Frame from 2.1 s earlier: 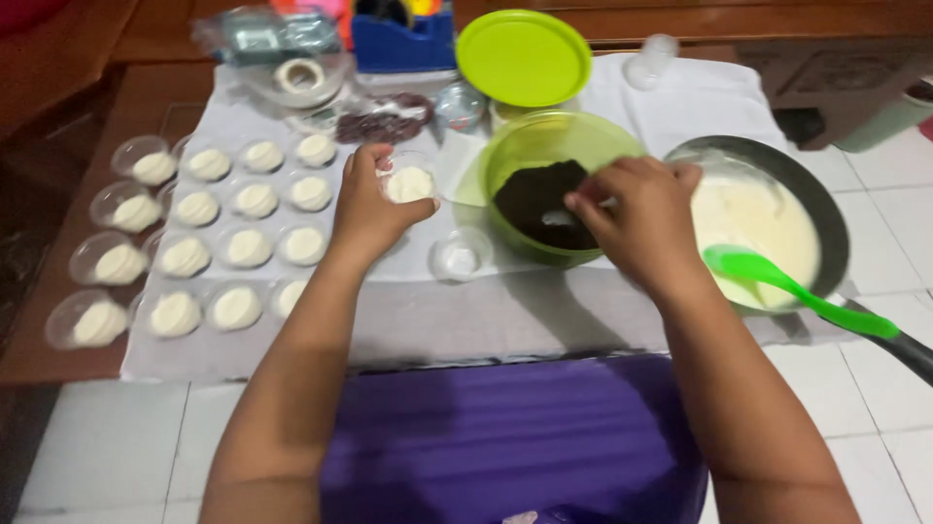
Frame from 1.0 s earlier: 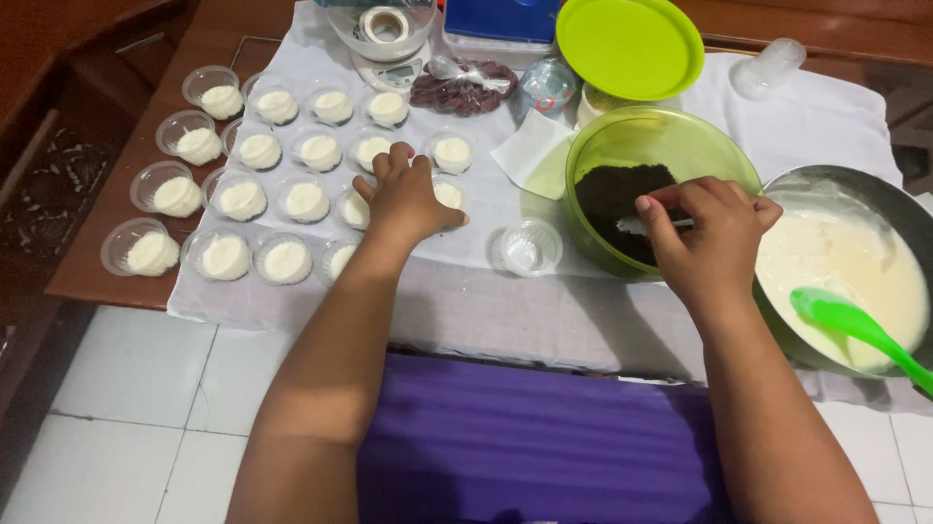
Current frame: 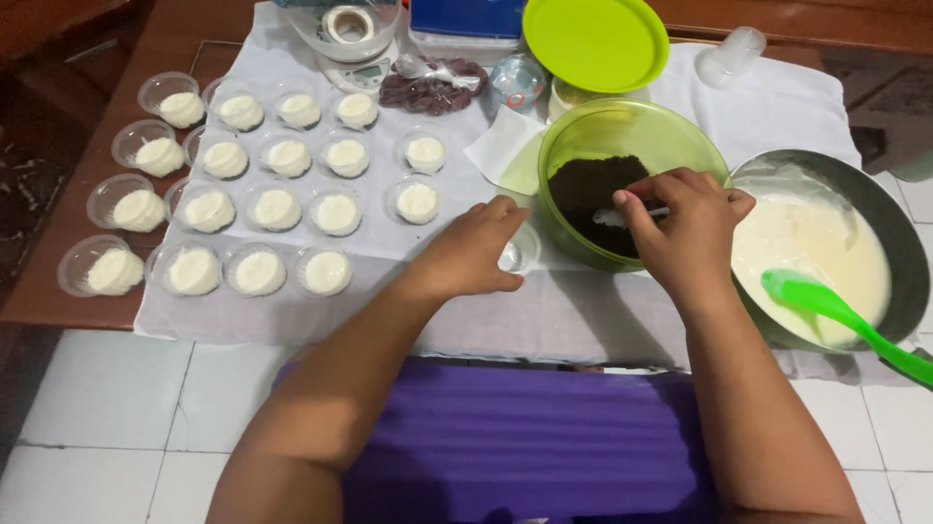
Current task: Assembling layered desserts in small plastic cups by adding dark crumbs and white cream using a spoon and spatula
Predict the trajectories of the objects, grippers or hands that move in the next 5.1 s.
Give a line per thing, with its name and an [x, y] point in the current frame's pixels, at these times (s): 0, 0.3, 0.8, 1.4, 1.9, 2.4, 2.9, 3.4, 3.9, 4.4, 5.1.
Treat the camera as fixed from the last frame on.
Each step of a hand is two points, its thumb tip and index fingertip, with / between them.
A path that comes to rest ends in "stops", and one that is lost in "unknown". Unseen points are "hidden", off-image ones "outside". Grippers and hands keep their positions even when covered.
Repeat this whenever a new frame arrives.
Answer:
clear plastic dessert cup: [515, 249] [515, 238] [512, 226] [496, 199] [496, 199] [502, 200] [610, 181] [595, 211] [601, 197] [602, 195] [591, 200]
metal spoon: [639, 215] [640, 216] [645, 213] [628, 192] [639, 198] [651, 206] [667, 171] [654, 203] [655, 208] [654, 207] [644, 211]
left hand: [514, 283]/[526, 217] [519, 272]/[510, 216] [517, 267]/[515, 196] [517, 240]/[498, 161] [519, 240]/[492, 162] [527, 236]/[498, 153] [619, 220]/[615, 149] [600, 256]/[598, 176] [614, 235]/[595, 157] [613, 228]/[595, 155] [615, 230]/[567, 169]
right hand: [623, 196]/[631, 196] [624, 195]/[633, 195] [680, 211]/[685, 203] [645, 191]/[643, 190] [666, 208]/[672, 204] [687, 217]/[691, 209] [713, 170]/[712, 160] [705, 200]/[715, 202] [694, 211]/[706, 210] [690, 213]/[704, 209] [683, 224]/[688, 215]

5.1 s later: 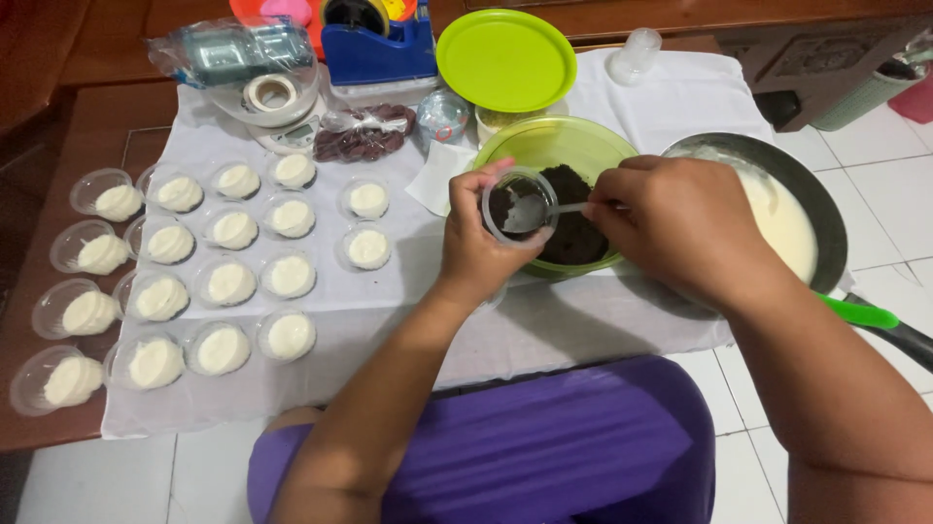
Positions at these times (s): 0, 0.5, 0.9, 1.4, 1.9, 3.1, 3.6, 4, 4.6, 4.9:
clear plastic dessert cup: [519, 207] [524, 206] [528, 201] [463, 190] [499, 196] [496, 187] [493, 196] [524, 207] [536, 213] [542, 217]
metal spoon: [569, 208] [571, 206] [583, 201] [631, 170] [621, 161] [587, 183] [621, 216] [692, 190] stops
green plastic spatula: [848, 310] [848, 310] [848, 310] [848, 310] [848, 310] [848, 310] [848, 310] [814, 280] [859, 226] [807, 166]
left hand: [549, 230]/[493, 182] [553, 229]/[502, 170] [543, 236]/[510, 153] [431, 186]/[460, 132] [525, 228]/[480, 163] [527, 209]/[463, 142] [529, 219]/[470, 159] [546, 245]/[522, 173] [553, 254]/[537, 178] [555, 259]/[542, 181]
right hand: [605, 214]/[608, 205] [610, 208]/[616, 203] [607, 204]/[620, 204] [667, 171]/[679, 169] [668, 165]/[685, 163] [630, 185]/[645, 185] [640, 217]/[637, 208] [814, 309]/[816, 304] [811, 224]/[809, 222] [754, 170]/[764, 167]

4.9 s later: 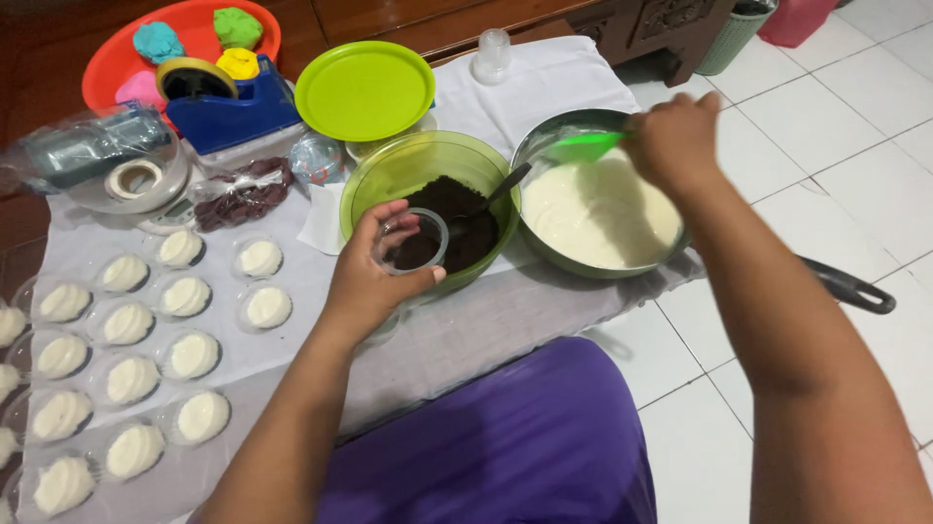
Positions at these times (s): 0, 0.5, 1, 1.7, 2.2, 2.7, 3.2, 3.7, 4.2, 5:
clear plastic dessert cup: [413, 242] [424, 238] [425, 239] [479, 211] [534, 195] [573, 191] [559, 191] [557, 191] [564, 197] [568, 196]
green plastic spatula: [598, 144] [626, 169] [593, 212] [655, 175] [675, 172] [655, 147] [637, 163] [636, 170] [644, 157] [664, 153]
left hand: [436, 279]/[404, 206] [457, 275]/[417, 202] [457, 277]/[417, 202] [509, 244]/[459, 181] [566, 226]/[521, 165] [602, 223]/[561, 165] [591, 222]/[539, 161] [583, 231]/[550, 155] [591, 226]/[548, 164] [596, 231]/[558, 163]
right hand: [619, 138]/[629, 133] [662, 163]/[673, 154] [625, 195]/[628, 198] [707, 175]/[707, 182] [731, 174]/[726, 189] [715, 140]/[729, 148] [676, 149]/[705, 157] [683, 157]/[702, 169] [700, 159]/[713, 171] [707, 171]/[722, 179]

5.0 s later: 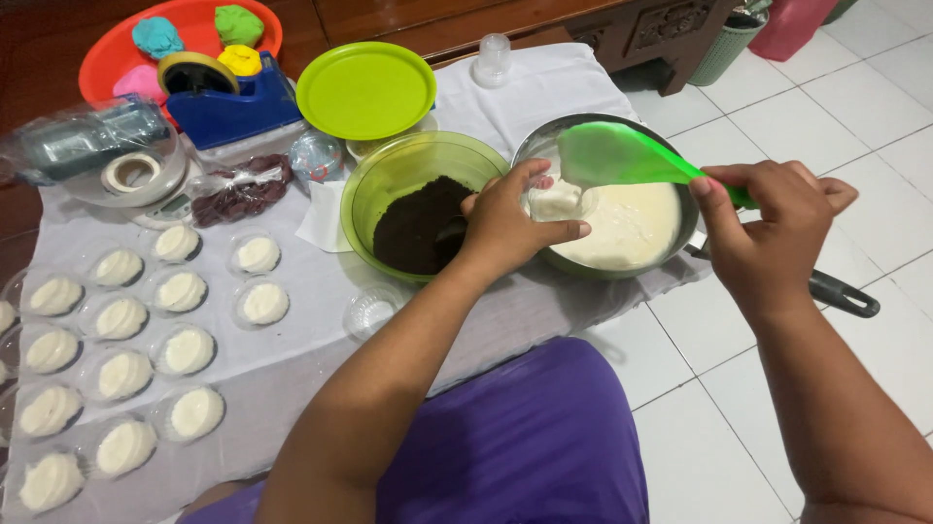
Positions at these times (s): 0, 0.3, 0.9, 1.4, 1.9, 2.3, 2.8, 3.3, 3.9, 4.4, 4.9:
clear plastic dessert cup: [557, 198] [564, 203] [577, 208] [374, 215] [206, 271] [227, 231] [256, 214] hidden hidden [265, 230] [265, 230]
green plastic spatula: [649, 157] [651, 147] [690, 142] [634, 231] [613, 223] stops
folded white paper: [321, 215] [321, 215] [321, 215] [321, 215] [321, 215] [321, 215] [321, 215] [335, 207] [330, 193] [314, 190] [288, 202]
left hand: [584, 233]/[548, 166] [591, 236]/[555, 170] [602, 239]/[569, 174] [422, 212]/[405, 152] [309, 253]/[250, 214] [322, 227]/[276, 189] [323, 226]/[286, 186] [340, 182]/[347, 167] [338, 170]/[357, 171] [341, 178]/[341, 187] [312, 211]/[300, 181]
right hand: [690, 176]/[704, 183] [699, 179]/[697, 186] [731, 178]/[725, 191] [656, 241]/[672, 225] [409, 222]/[414, 206] [390, 225]/[390, 213] [394, 222]/[395, 212] [393, 219]/[396, 208] [393, 215]/[394, 206] [400, 222]/[402, 208] [394, 217]/[395, 210]

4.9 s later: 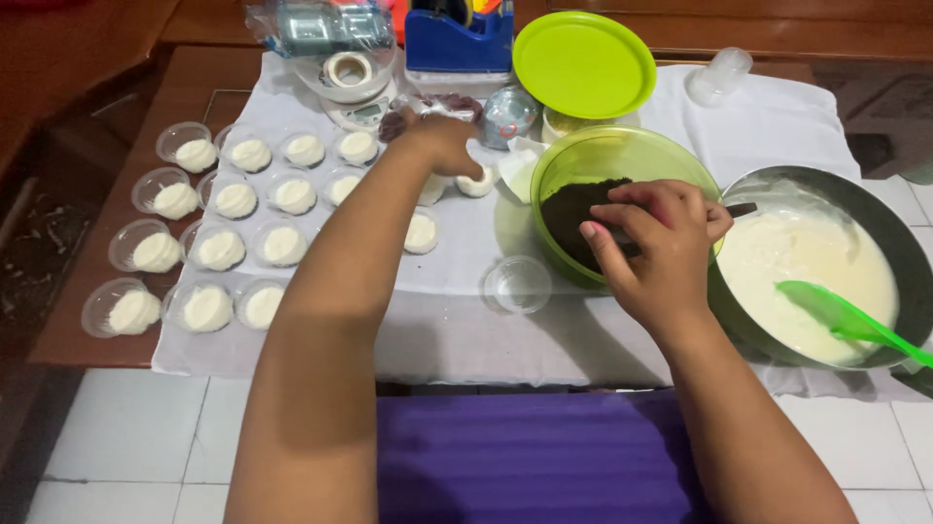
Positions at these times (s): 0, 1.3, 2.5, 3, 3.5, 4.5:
clear plastic dessert cup: [516, 285] [503, 280] [490, 235] [527, 206] [606, 208] [577, 223]
metal spoon: [736, 211] [635, 229] [630, 236] [661, 221] [657, 200] [626, 234]
left hand: [477, 177]/[474, 144] [499, 323]/[513, 259] [501, 267]/[493, 199] [539, 227]/[530, 169] [605, 245]/[614, 177] [598, 260]/[562, 188]
right hand: [587, 222]/[591, 215] [672, 219]/[669, 220] [661, 244]/[661, 236] [694, 231]/[694, 223] [696, 195]/[709, 192] [660, 235]/[682, 235]

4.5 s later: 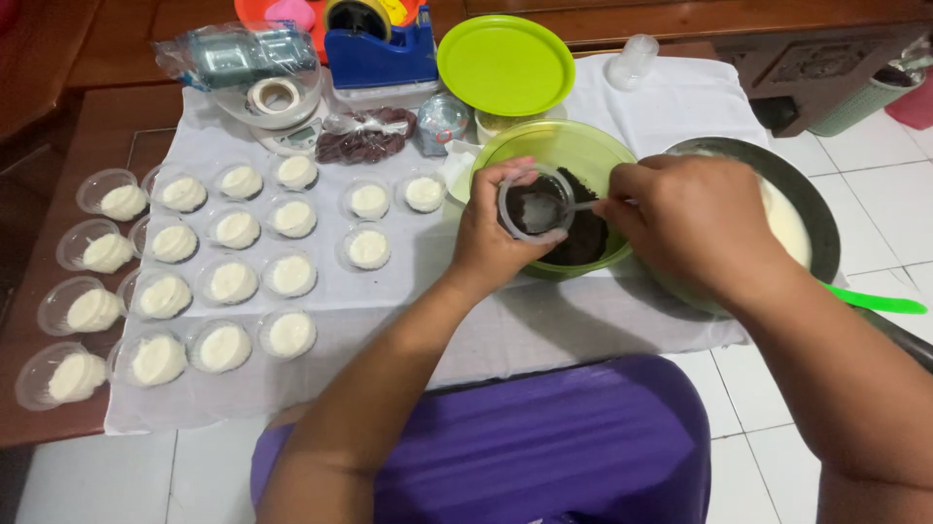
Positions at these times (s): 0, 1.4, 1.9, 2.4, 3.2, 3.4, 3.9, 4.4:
clear plastic dessert cup: [535, 202] [522, 197] [486, 168] [542, 194] [552, 199] [548, 197] [548, 204] [553, 206]
metal spoon: [582, 207] [592, 195] [625, 200] [675, 189] stops
green plastic spatula: [860, 300] [860, 300] [860, 300] [860, 300] outside [875, 188] [913, 192] [830, 203]
left hand: [559, 237]/[515, 172] [544, 228]/[503, 149] [481, 181]/[471, 105] [552, 238]/[549, 156] [558, 211]/[553, 157] [568, 230]/[551, 153] [563, 250]/[553, 159] [573, 253]/[553, 164]
right hand: [612, 203]/[631, 201] [632, 202]/[646, 195] [658, 194]/[657, 185] [743, 203]/[755, 199] [829, 204]/[836, 199] [744, 204]/[744, 197] [788, 206]/[801, 218] [724, 216]/[728, 224]

